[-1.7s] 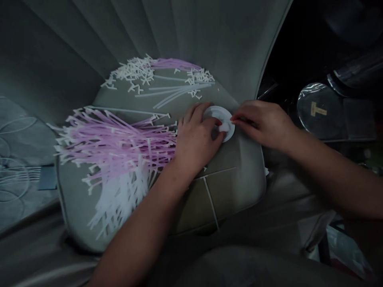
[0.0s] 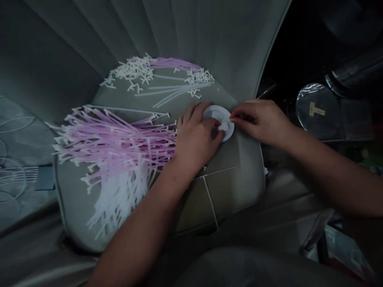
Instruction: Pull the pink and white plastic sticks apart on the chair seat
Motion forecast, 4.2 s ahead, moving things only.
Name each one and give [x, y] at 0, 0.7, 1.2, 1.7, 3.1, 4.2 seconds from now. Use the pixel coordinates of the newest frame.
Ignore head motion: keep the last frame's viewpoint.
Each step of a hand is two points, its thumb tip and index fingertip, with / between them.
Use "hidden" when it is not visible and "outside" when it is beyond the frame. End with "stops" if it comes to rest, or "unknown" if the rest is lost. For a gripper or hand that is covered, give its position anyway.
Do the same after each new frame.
small white sponge cube: [224, 126] [223, 127] [222, 126] [223, 126] [225, 115] [229, 122]
small white plastic T-connector: [230, 119] [226, 124] [222, 126] [227, 119] [241, 92] [233, 103]
left hand: [220, 132]/[218, 127] [218, 129]/[218, 129] [217, 129]/[216, 129] [219, 129]/[218, 128] [236, 125]/[223, 103] [232, 130]/[231, 116]
right hand: [233, 121]/[229, 120] [230, 124]/[226, 126] [227, 127]/[224, 129] [231, 121]/[228, 123] [243, 89]/[244, 92] [235, 101]/[235, 104]

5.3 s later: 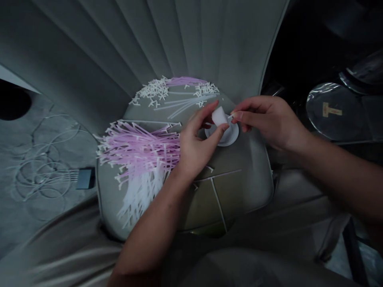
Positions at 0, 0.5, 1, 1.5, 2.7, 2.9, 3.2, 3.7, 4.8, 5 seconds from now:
small white sponge cube: [220, 117] [222, 124] [227, 127] stops
small white plastic T-connector: [230, 117] [229, 118] [227, 123] [236, 114] [258, 151] [254, 152] [254, 151] [254, 158] [250, 156] [250, 155]
left hand: [226, 126]/[218, 105] [229, 129]/[228, 117] [226, 127]/[225, 126] [223, 124]/[220, 125] [240, 173]/[236, 171] [245, 172]/[246, 168] [245, 163]/[248, 160] [249, 163]/[246, 159] [248, 157]/[248, 158] [248, 157]/[247, 158]
right hand: [232, 116]/[234, 117] [231, 118]/[233, 120] [227, 124]/[229, 125] [238, 114]/[239, 116] [258, 150]/[260, 155] [255, 151]/[256, 153] [256, 151]/[255, 151] [257, 152]/[257, 152] [252, 154]/[251, 162] [253, 155]/[251, 163]

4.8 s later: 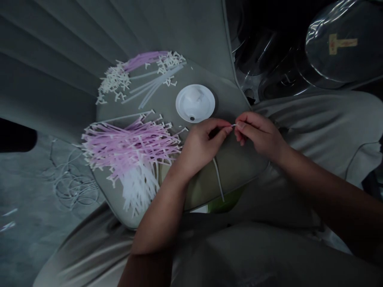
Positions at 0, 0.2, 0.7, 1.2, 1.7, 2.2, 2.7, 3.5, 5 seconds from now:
right hand: [235, 123]/[236, 133] [236, 124]/[236, 133] [234, 127]/[236, 134] [234, 128]/[236, 136] [234, 128]/[236, 135] [232, 127]/[234, 135] [236, 119]/[234, 136] [241, 109]/[234, 130] [235, 115]/[238, 134]

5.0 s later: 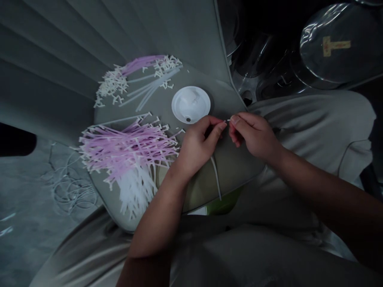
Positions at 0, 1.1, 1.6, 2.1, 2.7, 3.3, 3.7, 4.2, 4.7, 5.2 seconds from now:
right hand: [230, 116]/[234, 135] [226, 118]/[232, 136] [225, 120]/[232, 137] [225, 123]/[231, 138] [227, 118]/[232, 137] [225, 121]/[232, 137] [224, 122]/[231, 137] [226, 124]/[234, 139] [228, 121]/[234, 136] [229, 117]/[233, 133]

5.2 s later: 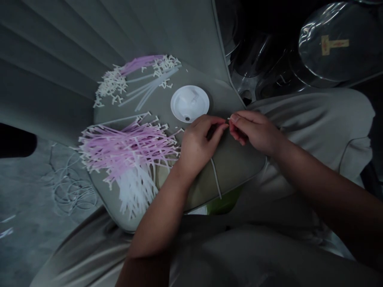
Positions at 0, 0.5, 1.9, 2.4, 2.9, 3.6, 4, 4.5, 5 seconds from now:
left hand: [225, 126]/[224, 124] [225, 126]/[222, 126] [223, 127]/[226, 126] [223, 127]/[225, 128] [224, 128]/[225, 130] [224, 128]/[226, 130] [224, 128]/[225, 130] [223, 130]/[224, 130] [225, 134]/[223, 135]
right hand: [228, 115]/[232, 132] [229, 119]/[232, 132] [229, 123]/[233, 134] [231, 124]/[234, 134] [229, 124]/[233, 134] [229, 125]/[233, 136] [230, 125]/[234, 136] [229, 125]/[234, 136] [230, 128]/[238, 138]

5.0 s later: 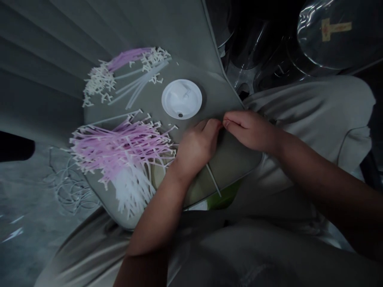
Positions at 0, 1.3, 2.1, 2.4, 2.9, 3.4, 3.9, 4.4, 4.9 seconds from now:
small white plastic T-connector: hidden [224, 111] [219, 129] [217, 133] [216, 157] [222, 154] [220, 145] [207, 139] [219, 152]
left hand: [219, 129]/[218, 130] [219, 123]/[219, 112] [179, 209]/[182, 214] [193, 211]/[192, 201] [172, 173]/[166, 162] [189, 169]/[182, 159] [192, 199]/[190, 183] [188, 212]/[188, 209] [204, 208]/[199, 213]
right hand: [224, 123]/[232, 133] [225, 112]/[233, 125] [219, 134]/[218, 134] [219, 136]/[219, 140] [223, 159]/[222, 162] [226, 155]/[225, 156] [224, 147]/[227, 147] [211, 144]/[211, 138] [223, 154]/[221, 151]

